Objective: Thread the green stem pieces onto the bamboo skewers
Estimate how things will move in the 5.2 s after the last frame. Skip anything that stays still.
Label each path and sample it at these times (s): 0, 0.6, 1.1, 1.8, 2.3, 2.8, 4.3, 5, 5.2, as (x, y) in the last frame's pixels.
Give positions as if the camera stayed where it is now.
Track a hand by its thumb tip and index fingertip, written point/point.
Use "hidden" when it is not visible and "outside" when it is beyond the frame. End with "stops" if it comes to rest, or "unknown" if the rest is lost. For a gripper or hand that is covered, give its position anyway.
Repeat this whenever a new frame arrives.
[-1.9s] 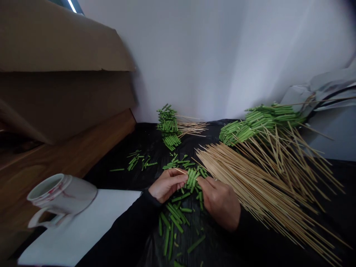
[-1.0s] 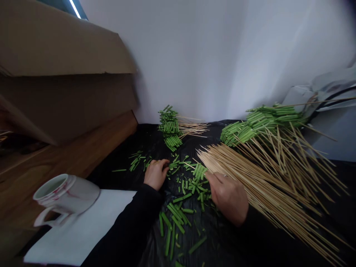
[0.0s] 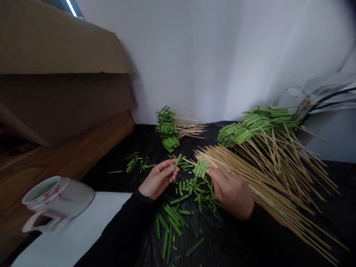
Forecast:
bamboo skewer with green stem pieces: (202, 169) (198, 175) (198, 175) (198, 176) (197, 177) stops
short green stem piece: (177, 162) (178, 162) (177, 163) (178, 163) (177, 164) (178, 164) (188, 176) stops
left hand: (176, 166)/(178, 161) (175, 166)/(178, 162) (177, 169)/(177, 163) (178, 168)/(179, 163) (178, 168)/(178, 165) (178, 169)/(177, 165) (189, 179)/(187, 178) (185, 172)/(187, 174) (190, 178)/(188, 177)
right hand: (215, 175)/(209, 172) (210, 181)/(202, 176) (210, 182)/(203, 177) (209, 182)/(203, 177) (209, 185)/(201, 179) (207, 185)/(200, 180) (206, 188)/(198, 185) (206, 184)/(201, 187) (205, 186)/(200, 187)

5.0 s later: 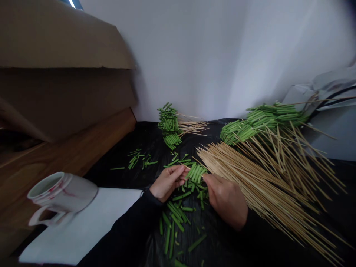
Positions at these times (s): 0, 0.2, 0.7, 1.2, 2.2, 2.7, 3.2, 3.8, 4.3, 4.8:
bamboo skewer with green stem pieces: (199, 174) (198, 176) (205, 170) (202, 172) (204, 173) (203, 174) (207, 170) (207, 169) (203, 171) (200, 174)
short green stem piece: (191, 171) (190, 173) (200, 167) (197, 169) (199, 171) (198, 172) (202, 167) (202, 166) (197, 168) (195, 171)
left hand: (187, 169)/(189, 171) (192, 175)/(190, 174) (176, 168)/(175, 165) (172, 163)/(171, 163) (165, 165)/(174, 161) (138, 156)/(140, 156) (175, 192)/(175, 190) (186, 195)/(185, 194) (181, 165)/(180, 161) (180, 166)/(180, 163)
right hand: (209, 182)/(204, 184) (207, 183)/(202, 184) (216, 177)/(210, 175) (214, 178)/(207, 176) (215, 180)/(209, 179) (216, 180)/(209, 178) (218, 177)/(212, 176) (218, 176)/(212, 175) (215, 179)/(207, 174) (212, 182)/(204, 176)

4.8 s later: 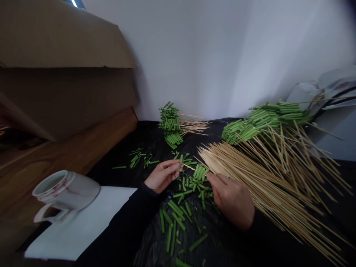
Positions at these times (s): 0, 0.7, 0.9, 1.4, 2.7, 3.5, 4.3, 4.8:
short green stem piece: (181, 162) (182, 163) (183, 164) (183, 164) (184, 164) (192, 174) (193, 173) (191, 169)
left hand: (181, 165)/(181, 162) (183, 167)/(182, 164) (183, 168)/(183, 164) (183, 168)/(183, 166) (185, 168)/(185, 166) (185, 164)/(186, 164) (189, 168)/(190, 168) (190, 167)/(193, 165)
right hand: (213, 181)/(206, 175) (215, 184)/(206, 179) (214, 185)/(206, 180) (214, 185)/(206, 181) (211, 186)/(205, 186) (211, 185)/(205, 185) (208, 183)/(203, 186) (209, 181)/(204, 181)

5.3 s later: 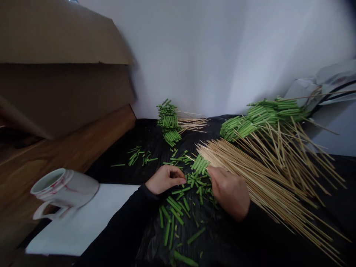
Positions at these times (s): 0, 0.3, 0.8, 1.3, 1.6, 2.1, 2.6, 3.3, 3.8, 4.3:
bamboo skewer with green stem pieces: (202, 165) (201, 170) (200, 172) (198, 175) (198, 175) (198, 175) (192, 184) (191, 184) (191, 184) (195, 180)
short green stem piece: (195, 162) (195, 167) (193, 169) (191, 173) (191, 173) (191, 173) (185, 181) (184, 183) (184, 183) (188, 178)
short green stem piece: hidden hidden hidden hidden hidden hidden (165, 171) (168, 172) (171, 172) (178, 169)
left hand: (188, 182)/(184, 181) (140, 203)/(141, 202) (157, 195)/(162, 194) (170, 207)/(174, 207) (174, 199)/(173, 201) (170, 195)/(170, 200) (167, 179)/(166, 174) (169, 177)/(169, 176) (172, 176)/(172, 177) (179, 172)/(179, 172)
right hand: (213, 174)/(208, 172) (213, 178)/(206, 174) (212, 180)/(205, 175) (211, 182)/(203, 177) (210, 182)/(203, 178) (211, 182)/(203, 178) (206, 189)/(197, 184) (205, 191)/(195, 185) (206, 191)/(196, 185) (209, 187)/(200, 185)

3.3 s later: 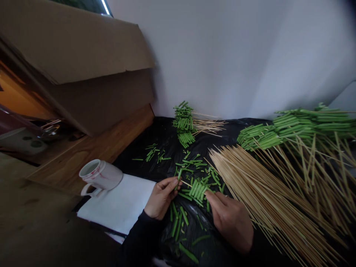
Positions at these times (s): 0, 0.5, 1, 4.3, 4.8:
bamboo skewer with green stem pieces: (200, 191) (200, 191) (204, 187) (209, 183) (208, 186)
short green stem piece: (180, 175) (182, 176) (189, 174) hidden hidden
left hand: (180, 181)/(180, 179) (183, 181)/(183, 181) (190, 177)/(190, 177) unknown
right hand: (213, 200)/(204, 192) (214, 200)/(205, 192) (218, 197)/(208, 193) (223, 196)/(218, 194) (223, 199)/(217, 194)

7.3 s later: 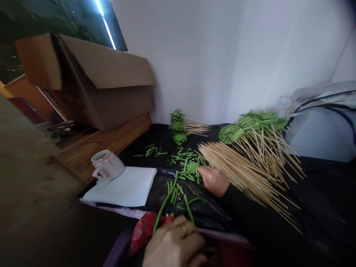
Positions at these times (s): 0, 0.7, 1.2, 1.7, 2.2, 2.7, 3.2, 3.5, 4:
long curved green stem: (163, 208) (194, 230) (192, 231) (210, 254) (195, 242) (194, 241) (193, 237) (192, 236) (195, 235)
left hand: (201, 247)/(201, 237) (209, 243)/(210, 225) (197, 242)/(205, 224) outside (182, 232)/(187, 233) (181, 226)/(185, 224) (191, 235)/(191, 236) (188, 234)/(189, 238) (199, 200)/(200, 199)

